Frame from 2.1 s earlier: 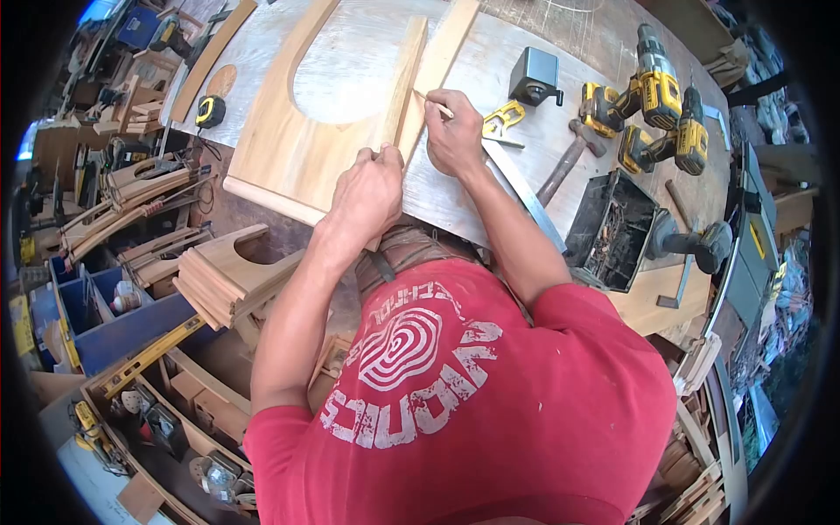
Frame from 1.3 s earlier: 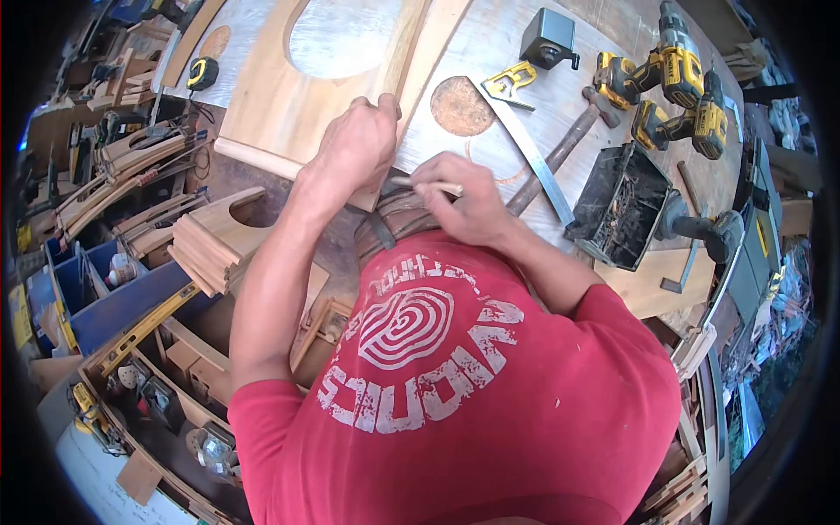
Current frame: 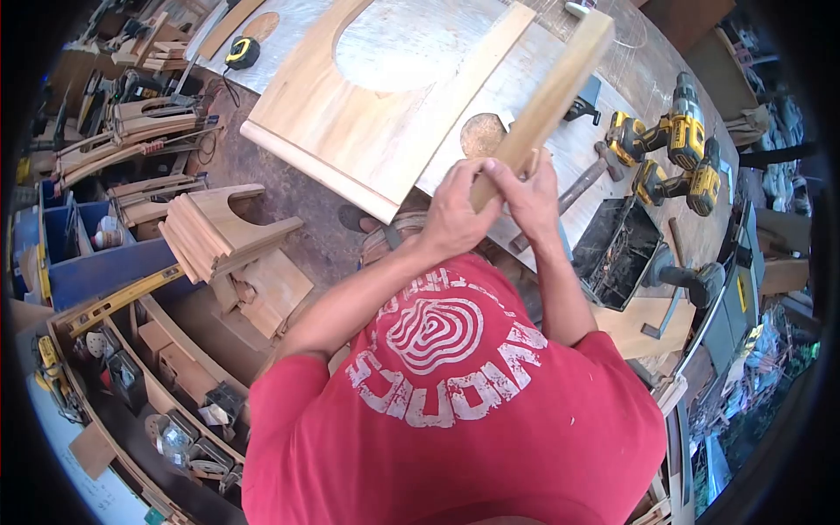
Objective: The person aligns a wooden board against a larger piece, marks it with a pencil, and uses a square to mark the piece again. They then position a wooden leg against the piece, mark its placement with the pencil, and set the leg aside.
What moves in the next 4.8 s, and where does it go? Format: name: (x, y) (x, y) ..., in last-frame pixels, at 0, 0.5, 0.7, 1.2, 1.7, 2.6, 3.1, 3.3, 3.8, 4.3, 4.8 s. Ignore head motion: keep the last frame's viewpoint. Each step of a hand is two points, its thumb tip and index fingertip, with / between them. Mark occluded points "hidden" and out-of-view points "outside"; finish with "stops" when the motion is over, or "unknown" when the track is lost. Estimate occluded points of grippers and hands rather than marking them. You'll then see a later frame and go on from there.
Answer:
narrow pale wooden board: (545, 108) (523, 141) (522, 128) (524, 115) (525, 113) (513, 110) (505, 133) stops
tapered wooden leg: (231, 20) (231, 20) (231, 20) (231, 20) (231, 20) outside (418, 56) (440, 51) (457, 45) (456, 26) (466, 62)
wooden pencil: (533, 164) (534, 158) (519, 144) (503, 181) (500, 181) (465, 206) hidden hidden hidden hidden (444, 85)
left hand: (503, 196)/(485, 160) (423, 204)/(423, 185) (377, 199)/(377, 183) (270, 147)/(271, 134) (223, 97)/(220, 88) (210, 45)/(202, 37) (336, 145)/(343, 94) (353, 144)/(377, 103) (373, 141)/(392, 107) (374, 142)/(393, 102) (337, 149)/(346, 101)
right hand: (487, 160)/(507, 144) (502, 162)/(536, 157) (490, 147)/(529, 149) (476, 171)/(515, 180) (472, 169)/(506, 177) (446, 185)/(466, 189) (281, 97)/(326, 55) (296, 110)/(334, 60) (330, 97)/(377, 43) (327, 97)/(381, 42) (368, 82)/(419, 34)

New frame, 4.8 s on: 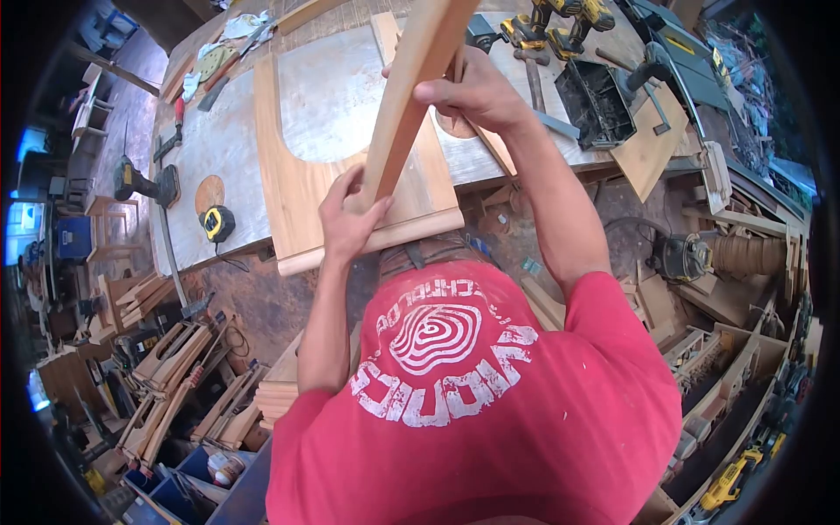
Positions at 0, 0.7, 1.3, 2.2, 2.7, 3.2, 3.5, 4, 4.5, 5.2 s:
tapered wooden leg: (420, 66) (261, 161) (317, 79) (272, 135) (253, 170) (269, 155) (270, 137) (278, 118) stops
wooden pencil: (458, 72) (404, 204) (489, 134) (469, 157) (472, 157) (472, 151) (473, 151) (468, 152) stops
left hand: (387, 199)/(359, 164) (275, 159)/(220, 117) (380, 133)/(367, 89) (398, 163)/(390, 145) (367, 167)/(342, 142) (399, 155)/(387, 138) (403, 159)/(396, 146) stops
right hand: (418, 101)/(400, 60) (369, 199)/(354, 194) (456, 154)/(456, 132) (449, 167)/(445, 163) (449, 161)/(449, 160) (456, 151)/(451, 156) (457, 153)/(452, 157) (451, 153)/(451, 157) stops

